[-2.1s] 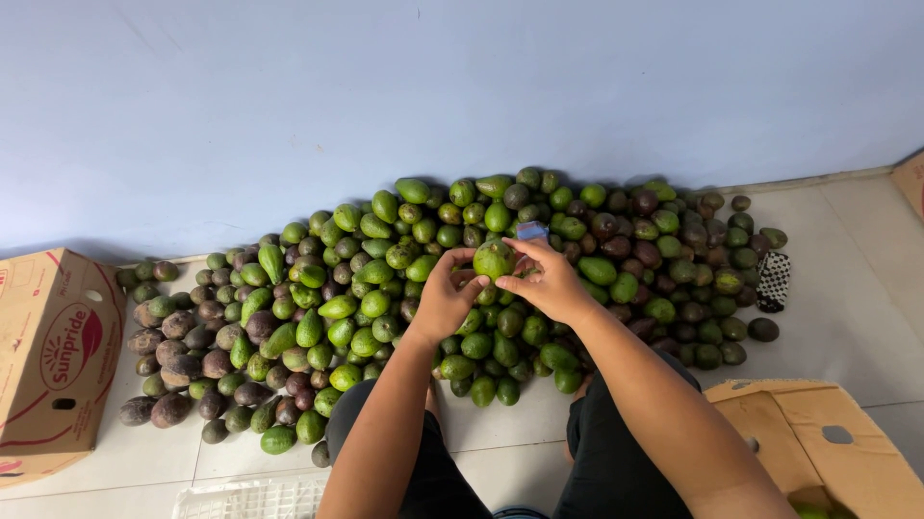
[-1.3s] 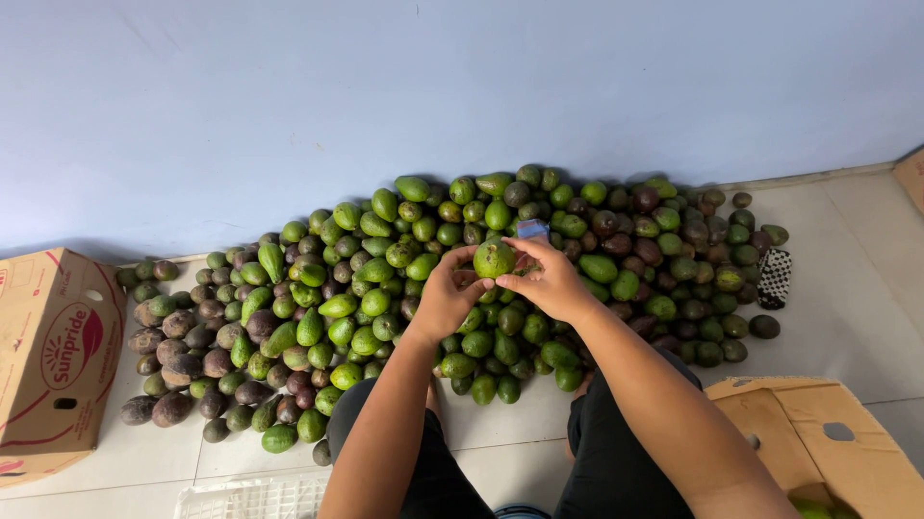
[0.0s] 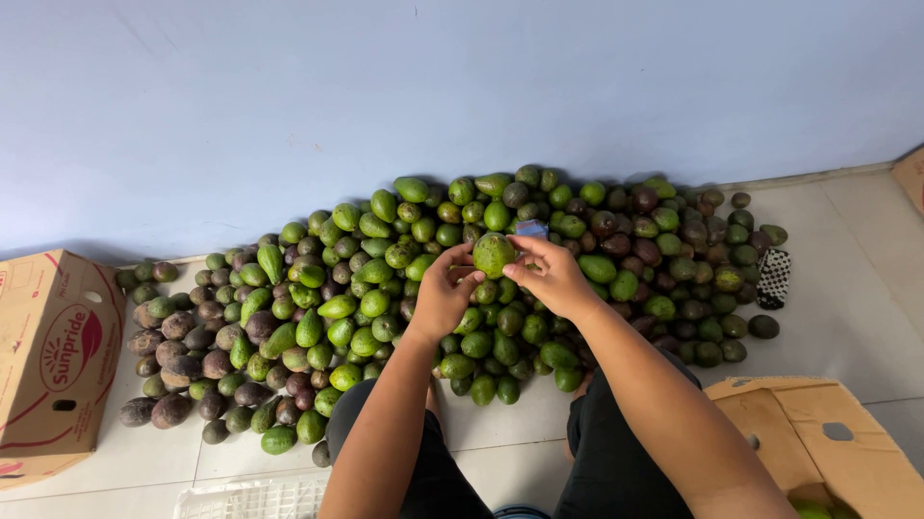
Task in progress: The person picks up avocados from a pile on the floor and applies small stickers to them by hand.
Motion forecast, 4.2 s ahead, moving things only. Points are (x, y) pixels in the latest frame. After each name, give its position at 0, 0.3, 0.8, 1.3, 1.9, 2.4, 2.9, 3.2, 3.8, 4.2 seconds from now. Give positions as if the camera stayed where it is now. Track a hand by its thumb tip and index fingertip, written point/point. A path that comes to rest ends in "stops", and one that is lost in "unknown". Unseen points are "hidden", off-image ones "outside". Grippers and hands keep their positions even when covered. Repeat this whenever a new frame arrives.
right hand: (507, 265)/(507, 238) (500, 275)/(506, 238) (505, 272)/(507, 238) (500, 267)/(512, 228) (520, 249)/(509, 247) (503, 260)/(509, 236) (499, 269)/(509, 235) (505, 265)/(512, 236) (498, 275)/(504, 238) (504, 270)/(504, 237)

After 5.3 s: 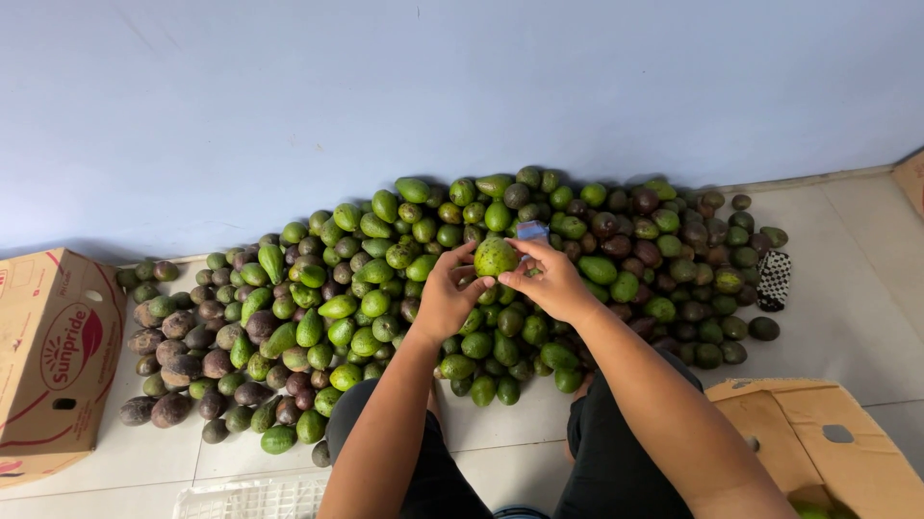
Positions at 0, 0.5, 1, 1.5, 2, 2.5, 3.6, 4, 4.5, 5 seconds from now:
round green speckled avocado: (495, 258) (493, 257) (496, 257) (496, 259) (494, 256) (492, 257) (569, 238) (808, 374) outside outside
left hand: (493, 275)/(474, 245) (483, 270)/(473, 252) (488, 273)/(476, 249) (483, 272)/(472, 248) (486, 272)/(478, 250) (492, 275)/(473, 245) (482, 272)/(476, 254) (480, 280)/(481, 271) (483, 294)/(480, 278) (477, 300)/(478, 277)
right hand: (502, 272)/(506, 240) (506, 268)/(509, 243) (504, 272)/(509, 241) (501, 273)/(504, 241) (502, 273)/(513, 235) (503, 274)/(507, 239) (562, 255)/(577, 224) (792, 373)/(805, 370) outside outside

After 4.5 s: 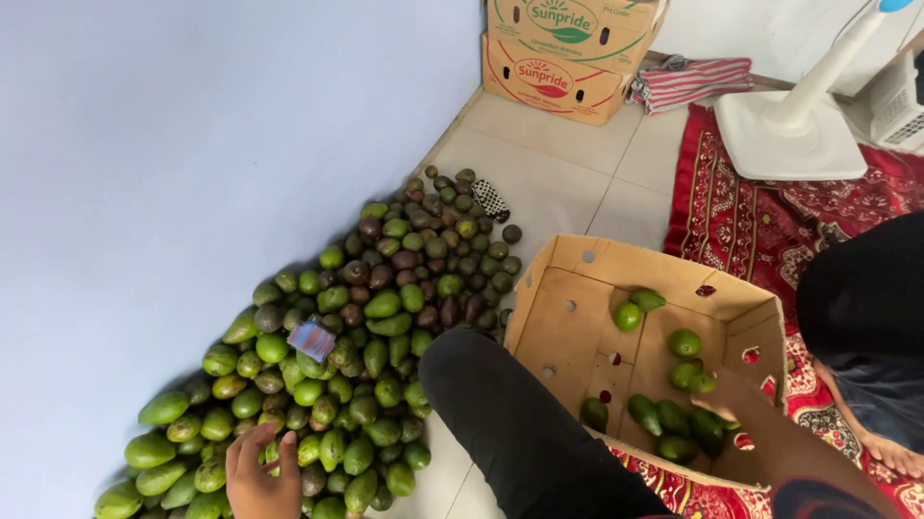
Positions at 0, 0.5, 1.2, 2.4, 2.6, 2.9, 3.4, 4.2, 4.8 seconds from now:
round green speckled avocado: (703, 383) (668, 433) hidden hidden hidden hidden hidden hidden hidden
glossy green avocado: (212, 474) (212, 474) (212, 474) (211, 472) (216, 470) (223, 463) (159, 439) (167, 448) (160, 447)
left hand: (290, 435)/(277, 425) (289, 445)/(272, 427) (243, 454)/(234, 445) (223, 474)/(199, 478) (228, 473)/(203, 474) (236, 474)/(210, 469) (184, 439)/(134, 442) (169, 450)/(157, 453) (162, 445)/(149, 451)
right hand: (690, 398)/(710, 375) (625, 340)/(643, 320) (293, 336)/(288, 311) (291, 345)/(291, 334) (293, 349)/(291, 336) (294, 349)/(295, 337) (302, 334)/(305, 317) (313, 357)/(318, 335) (324, 355)/(315, 347)

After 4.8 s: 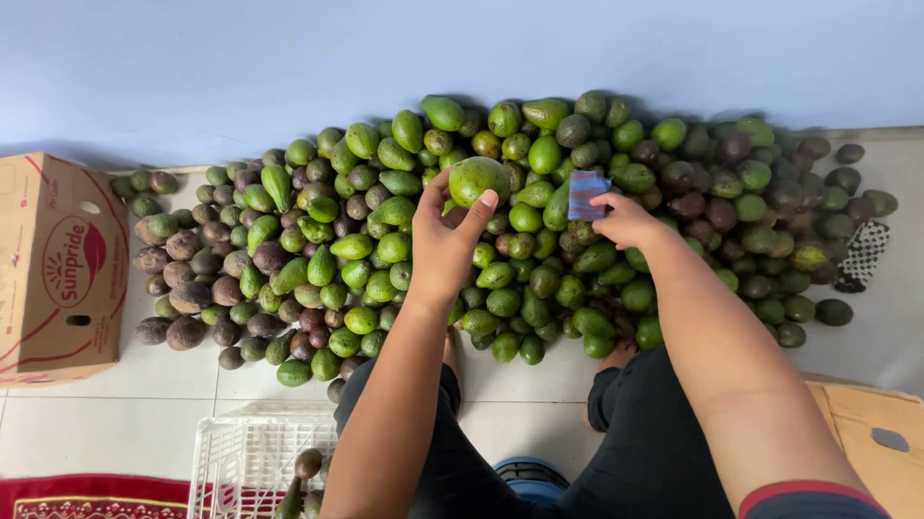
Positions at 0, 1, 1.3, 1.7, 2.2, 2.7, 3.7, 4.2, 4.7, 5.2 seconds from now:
glossy green avocado: (478, 183) (500, 209) (537, 231) (570, 257) (557, 245) (579, 263) (567, 246) (570, 248) (547, 232) (584, 259)
folded blue striped cloth: (588, 195) (632, 164) (612, 200) (590, 213) (584, 217) (589, 220) (587, 217) (588, 219) (569, 217) (590, 212)
left hand: (492, 192)/(460, 169) (518, 228)/(485, 185) (545, 258)/(520, 195) (581, 287)/(562, 221) (578, 269)/(536, 210) (582, 288)/(572, 225) (578, 272)/(550, 217) (573, 269)/(554, 214) (561, 255)/(527, 204) (578, 281)/(566, 226)
right hand: (599, 226)/(593, 204) (633, 183)/(633, 158) (607, 216)/(620, 187) (598, 218)/(583, 192) (595, 240)/(597, 194) (606, 228)/(583, 214) (610, 228)/(591, 194) (618, 222)/(591, 192) (584, 248)/(584, 191) (621, 221)/(592, 206)

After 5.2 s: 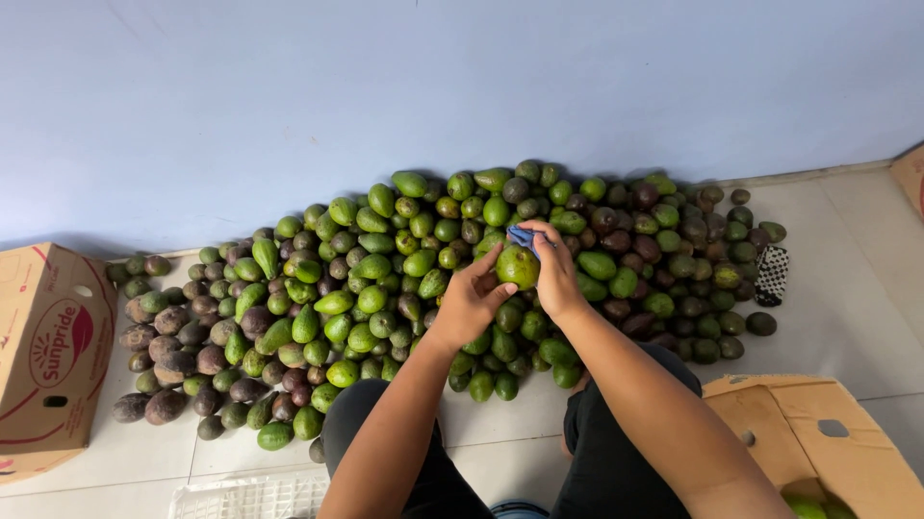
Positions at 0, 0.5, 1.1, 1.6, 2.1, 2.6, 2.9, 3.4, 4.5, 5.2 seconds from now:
glossy green avocado: (517, 267) (490, 247) (506, 263) (497, 258) (501, 258) (498, 259) (478, 246) (503, 275) (493, 265) (505, 272)
folded blue striped cloth: (523, 238) (510, 241) (519, 239) (513, 239) (520, 239) (515, 240) (505, 244) (510, 247) stops
left hand: (515, 285)/(502, 246) (491, 264)/(472, 231) (515, 281)/(493, 237) (514, 277)/(480, 239) (504, 273)/(484, 238) (496, 273)/(480, 239) (485, 264)/(462, 231) (508, 296)/(488, 256) (502, 279)/(475, 247) (511, 292)/(486, 248)
right hand: (540, 234)/(518, 227) (506, 258)/(510, 221) (532, 237)/(519, 220) (520, 247)/(511, 222) (527, 245)/(518, 218) (523, 248)/(513, 220) (508, 255)/(506, 219) (517, 250)/(502, 228) (514, 250)/(507, 223) (523, 247)/(509, 225)

